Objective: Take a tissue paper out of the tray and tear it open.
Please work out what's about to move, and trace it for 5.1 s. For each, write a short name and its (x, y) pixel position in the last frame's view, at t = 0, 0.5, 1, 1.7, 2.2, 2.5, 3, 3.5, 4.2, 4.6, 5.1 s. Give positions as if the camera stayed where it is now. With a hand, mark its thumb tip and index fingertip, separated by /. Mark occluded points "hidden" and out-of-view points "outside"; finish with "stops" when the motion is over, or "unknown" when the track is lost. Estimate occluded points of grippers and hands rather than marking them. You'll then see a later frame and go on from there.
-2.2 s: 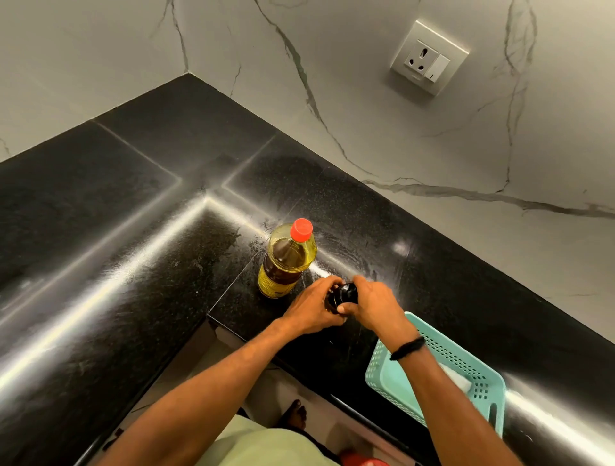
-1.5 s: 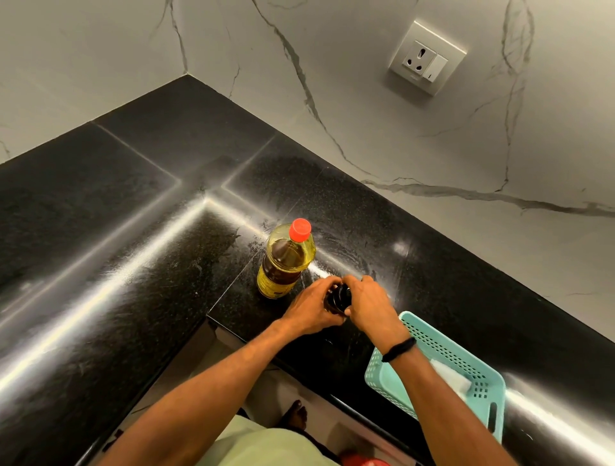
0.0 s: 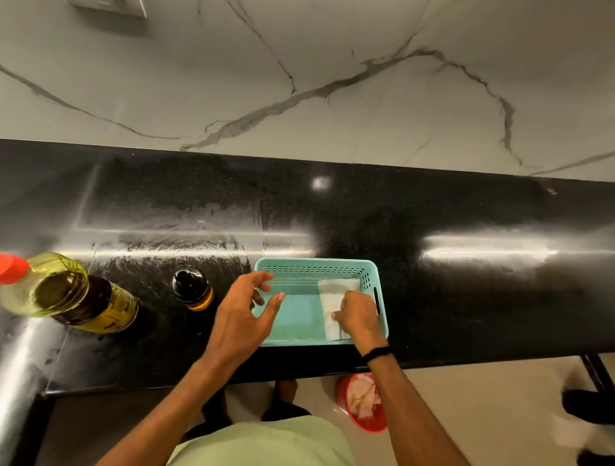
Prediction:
white tissue paper: (336, 306) (339, 309) (345, 315) (349, 314) (345, 307) (341, 304) (335, 303) stops
left hand: (281, 298)/(272, 277) (314, 290)/(309, 277) (313, 293)/(306, 280) (335, 299)/(338, 289) (326, 292)/(324, 301) (309, 292)/(312, 293) (317, 288)/(316, 277) (334, 282)/(334, 280) (331, 279)/(334, 281) stops
right hand: (333, 313)/(343, 308) (346, 292)/(336, 287) (332, 288)/(330, 290) (351, 298)/(350, 300) (358, 287)/(354, 281) (360, 289)/(353, 281) (345, 282)/(345, 285) (336, 284)/(332, 289) (331, 278)/(331, 290) (333, 279)/(333, 285) (332, 281)/(330, 283)

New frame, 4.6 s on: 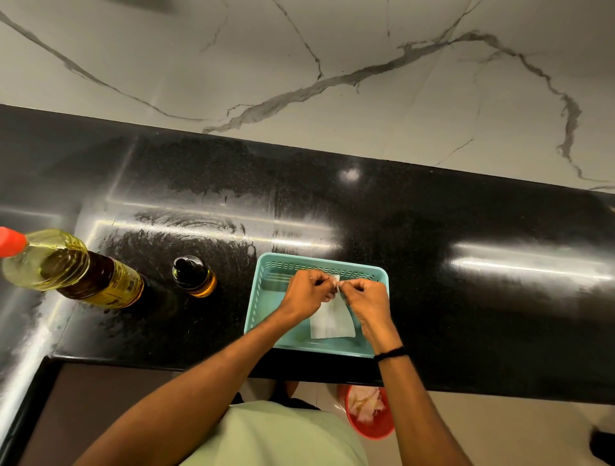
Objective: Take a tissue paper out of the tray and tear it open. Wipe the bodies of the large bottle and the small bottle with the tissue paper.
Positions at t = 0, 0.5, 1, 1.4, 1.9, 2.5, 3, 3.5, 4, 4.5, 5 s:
white tissue paper: (332, 313) (332, 313) (332, 314) (334, 303) (352, 301) (411, 310) (410, 321) (412, 322) (410, 319) (364, 311) (238, 305)
white tissue paper piece: hidden hidden hidden hidden (309, 295) (347, 313) (347, 319) (350, 318) (354, 318) (347, 320) (347, 320)
left hand: (333, 282)/(335, 289) (333, 284)/(336, 288) (331, 289)/(333, 294) (309, 279)/(307, 284) (274, 271)/(283, 280) (325, 285)/(335, 293) (346, 292)/(334, 296) (334, 301)/(343, 291) (356, 324)/(360, 292) (340, 265)/(361, 293) (228, 298)/(225, 271)
right hand: (339, 283)/(337, 290) (336, 285)/(334, 287) (338, 291)/(336, 293) (358, 290)/(360, 296) (387, 293)/(393, 295) (452, 297)/(447, 293) (448, 303)/(440, 301) (448, 305)/(442, 303) (446, 301)/(441, 298) (402, 296)/(383, 289) (249, 305)/(265, 276)

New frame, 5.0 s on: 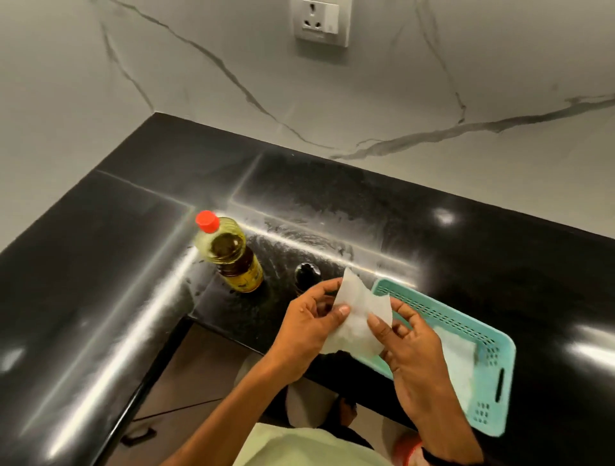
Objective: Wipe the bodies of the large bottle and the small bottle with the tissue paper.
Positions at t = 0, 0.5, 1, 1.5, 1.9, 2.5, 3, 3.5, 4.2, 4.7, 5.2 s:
white tissue paper: (357, 317) (261, 307) (250, 233) (247, 253) (250, 249) (254, 259) (246, 249) (249, 243) (263, 249) (258, 262) (252, 256)
left hand: (349, 309)/(349, 284) (247, 295)/(254, 273) (202, 221)/(211, 194) (205, 230)/(215, 209) (205, 228)/(205, 214) (202, 227)/(195, 225) (221, 206)/(200, 216) (224, 207)/(192, 235) (224, 208)/(207, 195) (220, 213)/(199, 222) (222, 209)/(197, 227)
right hand: (372, 320)/(384, 298) (267, 302)/(266, 296) (248, 242)/(257, 209) (240, 253)/(233, 242) (244, 251)/(242, 242) (253, 261)/(244, 259) (235, 259)/(247, 242) (243, 253)/(240, 241) (259, 252)/(250, 249) (254, 264)/(247, 264) (246, 265)/(248, 253)

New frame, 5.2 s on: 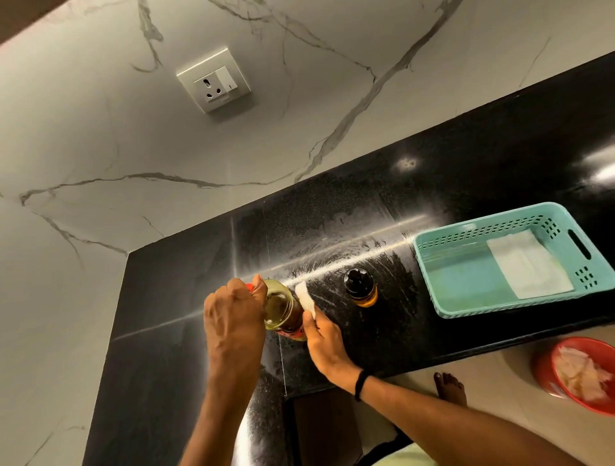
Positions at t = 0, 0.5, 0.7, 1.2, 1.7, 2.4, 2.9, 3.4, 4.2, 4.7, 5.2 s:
white tissue paper: (306, 299) (299, 304) (320, 316) (383, 325) (374, 268) (378, 286) (360, 300) (369, 293) (376, 280) (379, 272) (376, 283)
left hand: (259, 275)/(250, 305) (256, 270)/(250, 307) (255, 268)/(249, 307) (278, 270)/(241, 271) (351, 276)/(355, 277) (357, 270)/(356, 276) (354, 274)/(349, 282) (365, 274)/(355, 277) (359, 272)/(356, 265) (360, 273)/(356, 260) (350, 275)/(352, 264)
right hand: (306, 309)/(300, 299) (298, 313)/(293, 289) (320, 313)/(313, 312) (395, 303)/(379, 302) (376, 273)/(368, 271) (384, 267)/(365, 271) (391, 242)/(352, 265) (384, 258)/(356, 278) (369, 243)/(344, 262) (349, 311)/(368, 274) (360, 306)/(347, 280)

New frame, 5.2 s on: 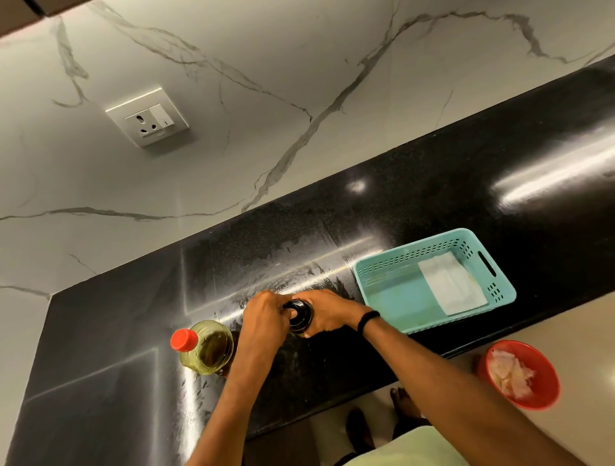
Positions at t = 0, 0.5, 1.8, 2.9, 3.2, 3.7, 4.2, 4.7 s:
large oil bottle with red cap: (210, 348) (210, 348) (210, 348) (210, 348) (210, 348) (210, 348) (211, 359) (205, 284)
white tissue paper: (319, 313) (316, 325) hidden (330, 343) (336, 337) (312, 348) (253, 349) (236, 277)
left hand: (292, 308)/(293, 297) (293, 306)/(289, 293) (293, 310)/(289, 299) (294, 309)/(280, 287) (296, 330)/(269, 312) (239, 387)/(196, 378) (228, 366)/(206, 348) (215, 294)/(193, 280)
right hand: (305, 337)/(292, 311) (321, 335)/(309, 306) (298, 336)/(292, 308) (334, 338)/(325, 332) (339, 328)/(331, 323) (293, 347)/(305, 343) (229, 356)/(214, 329) (217, 286)/(210, 268)

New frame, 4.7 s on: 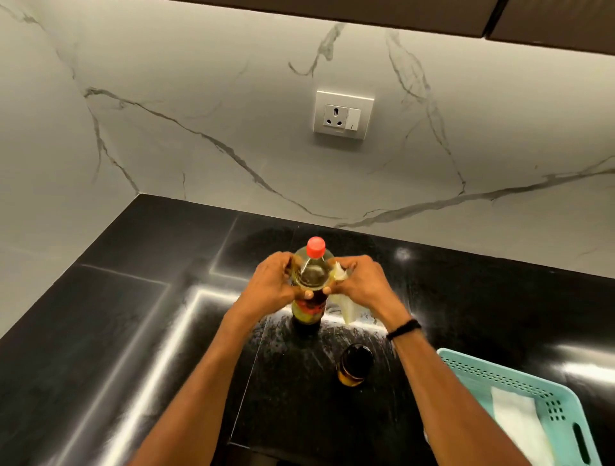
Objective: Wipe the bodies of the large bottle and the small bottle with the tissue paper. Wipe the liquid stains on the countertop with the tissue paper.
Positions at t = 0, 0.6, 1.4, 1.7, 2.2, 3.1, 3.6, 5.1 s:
large oil bottle with red cap: (311, 283) (310, 253) stops
small bottle with black cap: (355, 365) (355, 365) (356, 366) (359, 359) (370, 284) (364, 277) stops
white tissue paper: (342, 296) (338, 266) (378, 403) (380, 397) (389, 315) (381, 331) (365, 377) (380, 352)
left hand: (312, 297)/(301, 273) (309, 266)/(302, 245) (351, 385)/(349, 348) (354, 371)/(351, 344) (365, 296)/(361, 282) (376, 314)/(366, 320) (356, 368)/(351, 357) (252, 382)/(245, 366)
right hand: (322, 293)/(322, 272) (320, 260)/(324, 248) (356, 394)/(359, 350) (359, 384)/(358, 345) (367, 302)/(371, 279) (384, 318)/(382, 309) (390, 368)/(392, 354) (344, 345)/(368, 328)

